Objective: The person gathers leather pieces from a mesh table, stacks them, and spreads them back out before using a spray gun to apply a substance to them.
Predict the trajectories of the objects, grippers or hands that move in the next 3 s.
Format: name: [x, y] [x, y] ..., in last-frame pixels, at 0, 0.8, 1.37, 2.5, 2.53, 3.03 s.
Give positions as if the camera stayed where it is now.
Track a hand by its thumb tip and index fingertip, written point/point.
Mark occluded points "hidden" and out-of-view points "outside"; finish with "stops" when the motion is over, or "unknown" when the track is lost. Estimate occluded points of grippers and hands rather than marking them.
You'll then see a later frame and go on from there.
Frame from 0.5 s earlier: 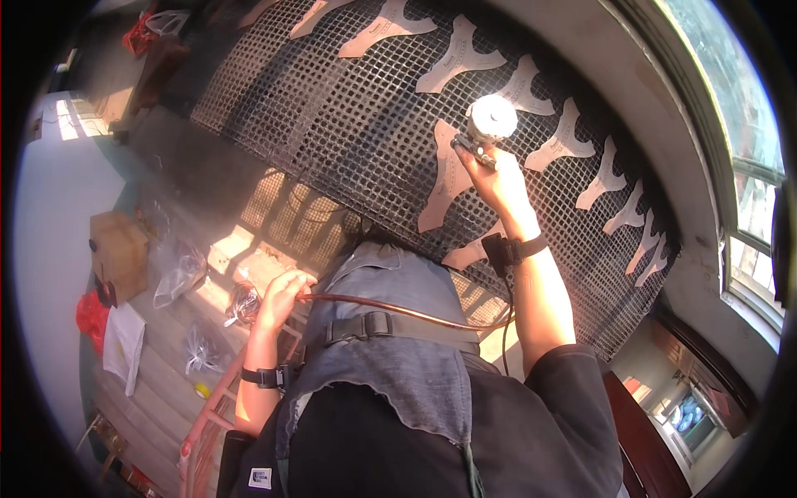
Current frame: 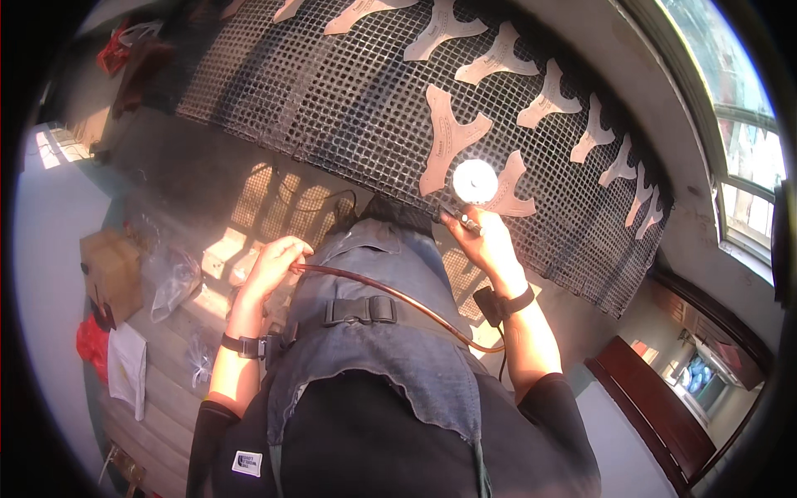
spray gun with white cup: [473, 193] [549, 126] [516, 149] [593, 320] [599, 318] [646, 260]
reddish-brown air hose: [386, 289] [412, 282] [407, 279] [499, 333] [504, 333] hidden
left hand: [301, 245]/[309, 254] [310, 240]/[319, 250] [317, 236]/[325, 247] [481, 275]/[477, 275] [486, 278]/[482, 277] [482, 307]/[480, 299]
right hand: [446, 219]/[462, 222] [518, 138]/[522, 146] [488, 167]/[491, 172] [583, 319]/[577, 318] [587, 315]/[582, 314] [638, 253]/[633, 252]

